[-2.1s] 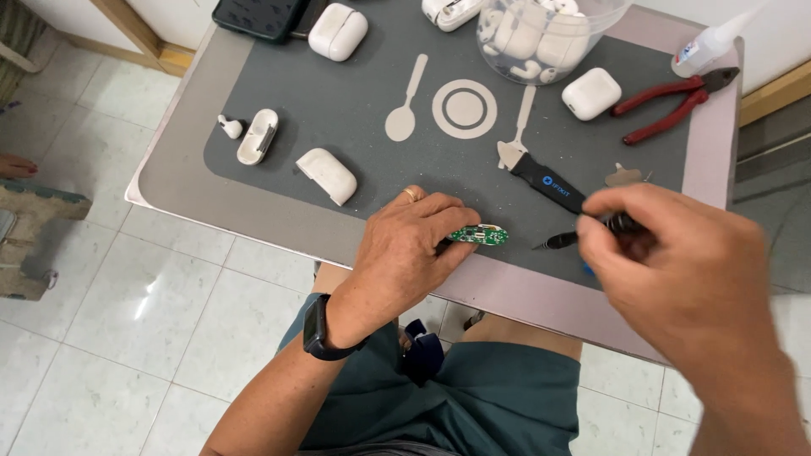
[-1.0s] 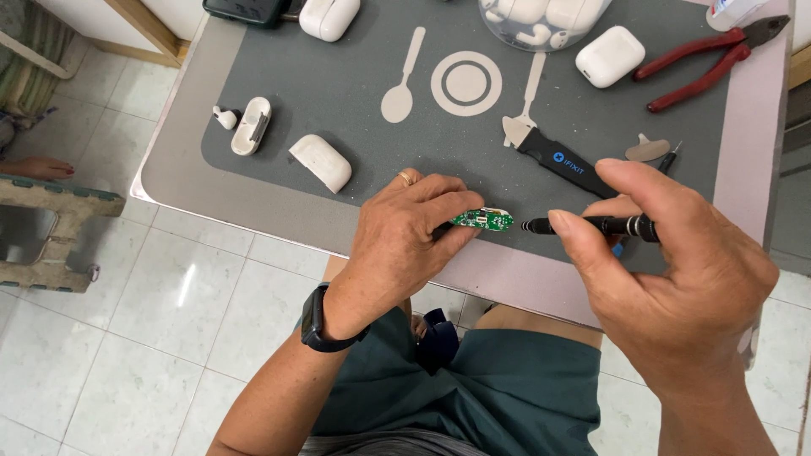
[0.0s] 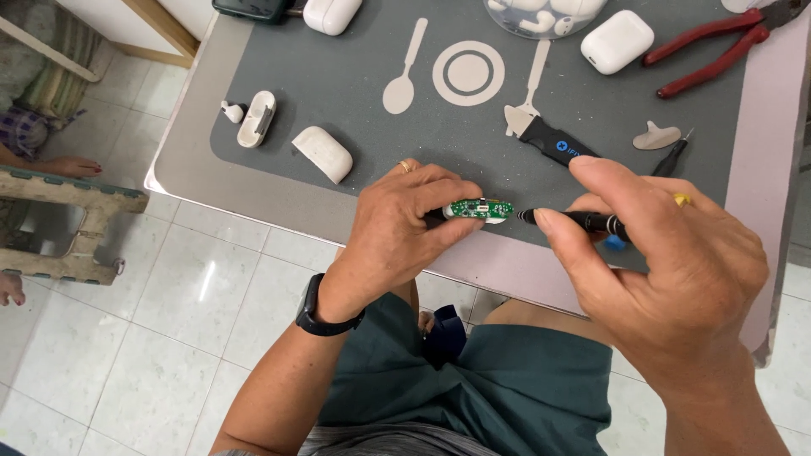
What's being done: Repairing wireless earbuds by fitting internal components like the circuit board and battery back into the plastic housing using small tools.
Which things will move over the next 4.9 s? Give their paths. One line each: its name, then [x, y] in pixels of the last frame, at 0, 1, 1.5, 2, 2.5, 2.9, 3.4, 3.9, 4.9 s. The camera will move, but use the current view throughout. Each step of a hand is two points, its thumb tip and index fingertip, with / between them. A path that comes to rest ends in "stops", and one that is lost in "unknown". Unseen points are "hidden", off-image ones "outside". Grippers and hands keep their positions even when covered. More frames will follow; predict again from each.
black precision screwdriver: [577, 220] [562, 199] [568, 202] [572, 200] [549, 181] [534, 198] [530, 184] [548, 191] [535, 187]
left hand: [481, 215]/[480, 194] [475, 216]/[479, 196] [477, 214]/[482, 195] [478, 215]/[481, 195] [478, 216]/[483, 198] [465, 221]/[470, 196] [460, 221]/[475, 187] [458, 216]/[473, 188] [464, 222]/[481, 164]
right hand: [555, 192]/[586, 171] [515, 176]/[541, 177] [551, 165]/[546, 169] [553, 164]/[548, 167] [537, 169]/[534, 170] [529, 198]/[494, 155] [531, 183]/[493, 132] [524, 167]/[536, 161] [534, 193]/[484, 111]

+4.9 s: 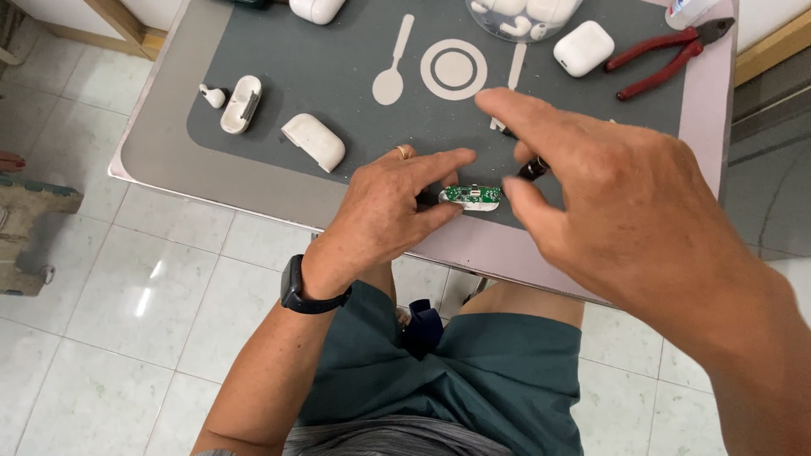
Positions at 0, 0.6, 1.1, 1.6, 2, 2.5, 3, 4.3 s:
black precision screwdriver: [533, 170] [529, 174] [532, 175] [547, 174] [539, 177] [554, 180] [541, 178] [546, 174]
left hand: [454, 209]/[472, 154] [456, 206]/[472, 164] [457, 204]/[472, 171] stops
right hand: [531, 176]/[488, 99] [529, 179]/[468, 121] [530, 179]/[481, 114] [513, 159]/[511, 130] [524, 172]/[489, 122] [507, 163]/[511, 134] [535, 191]/[494, 118] [527, 153]/[508, 135]

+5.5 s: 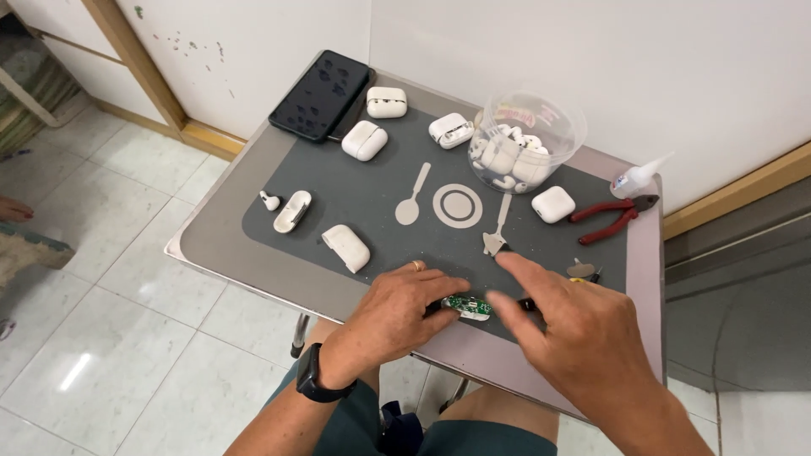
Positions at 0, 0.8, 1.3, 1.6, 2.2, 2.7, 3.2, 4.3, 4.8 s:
green circuit board on white earbud case insert: [468, 307] [470, 308] [470, 309] [469, 310] [472, 310] [476, 309] [480, 309] [485, 312] [496, 314]
black precision screwdriver: [527, 305] [521, 303] [547, 293] [538, 291] [533, 295] [529, 295] [526, 299] [541, 303] [563, 303]
left hand: [455, 312]/[469, 285] [457, 308]/[469, 286] [456, 309]/[469, 287] [458, 309]/[470, 287] [457, 308]/[469, 286] [459, 305]/[470, 286] [457, 304]/[469, 289] [472, 313]/[479, 284] [499, 306]/[500, 303]
right hand: [497, 294]/[504, 259] [511, 310]/[483, 262] [496, 298]/[537, 240] [496, 316]/[526, 235] [500, 298]/[506, 254] [506, 312]/[501, 237] [529, 308]/[495, 246] [539, 302]/[506, 256] [557, 305]/[535, 251]

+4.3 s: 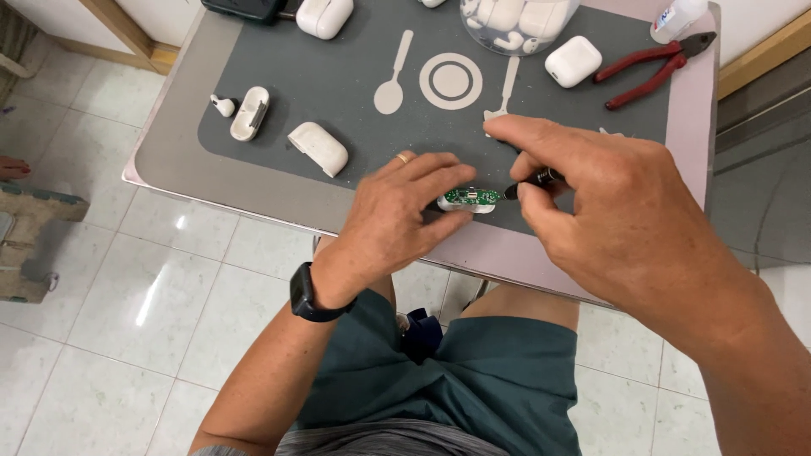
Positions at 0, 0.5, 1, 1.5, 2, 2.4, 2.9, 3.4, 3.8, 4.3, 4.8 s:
black precision screwdriver: [541, 180] [568, 175] [579, 182] [539, 182] [520, 180] [515, 181] [516, 172] [515, 178] [509, 181] [534, 168] [525, 183]
left hand: [468, 209]/[472, 174] [498, 196]/[499, 192] [421, 139]/[410, 146] [460, 206]/[440, 173] [454, 203]/[444, 192] [454, 202]/[444, 194] [453, 204]/[447, 190] stops
right hand: [539, 180]/[493, 125] [561, 179]/[529, 110] [554, 180]/[560, 131] [525, 164]/[530, 115] [509, 157]/[498, 119] [510, 156]/[493, 122] [494, 152]/[498, 121] [503, 154]/[495, 133] [475, 156]/[491, 146] [509, 139]/[520, 137] [505, 154]/[509, 153]

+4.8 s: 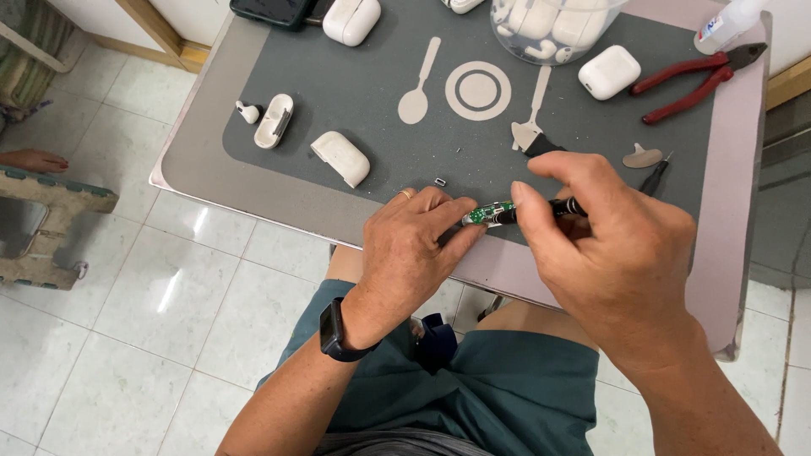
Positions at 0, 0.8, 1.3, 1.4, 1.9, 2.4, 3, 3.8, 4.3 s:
black precision screwdriver: [555, 208] [546, 215] [524, 214] [542, 216] [544, 209] [542, 213] [539, 211] [519, 212] [528, 205]
right hand: [535, 175]/[539, 175] [532, 184]/[527, 178] [518, 198]/[492, 177] [535, 193]/[512, 174] [539, 183]/[522, 164] [543, 182]/[519, 173] [535, 180]/[517, 172] [515, 190]/[481, 167] [499, 188]/[505, 180]

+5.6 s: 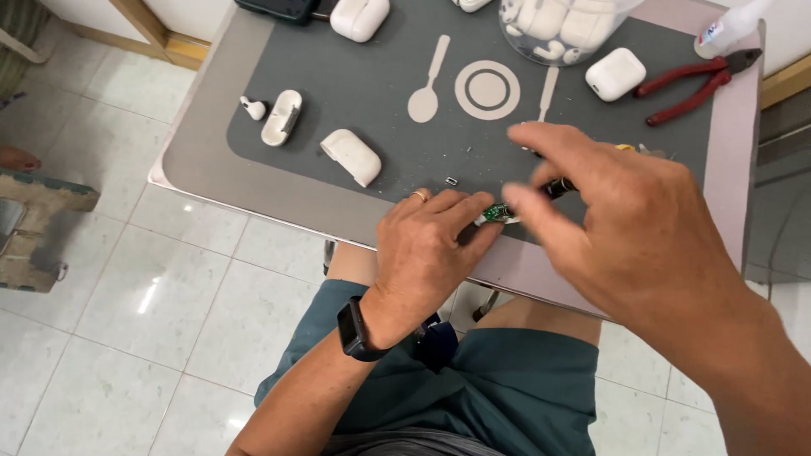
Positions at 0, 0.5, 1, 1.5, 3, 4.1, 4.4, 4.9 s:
green circuit board on white earbud case insert: [497, 213] [498, 213] [495, 215] [496, 213] [516, 212] [513, 211] [511, 211] [512, 204]
black precision screwdriver: [553, 189] [542, 199] [547, 203] [531, 204] [562, 194] [571, 199] [560, 178] [560, 178]
left hand: [491, 210]/[487, 205] [493, 215]/[487, 205] [491, 214]/[490, 201] [495, 214]/[483, 208] [495, 217]/[498, 214] [431, 151]/[428, 165] [494, 226]/[491, 185] [493, 214]/[493, 192]
right hand: [519, 195]/[518, 138] [539, 197]/[510, 144] [499, 185]/[515, 154] [536, 208]/[482, 155] [572, 190]/[533, 136] [579, 209]/[574, 206] [541, 210]/[509, 214] [554, 207]/[560, 193]

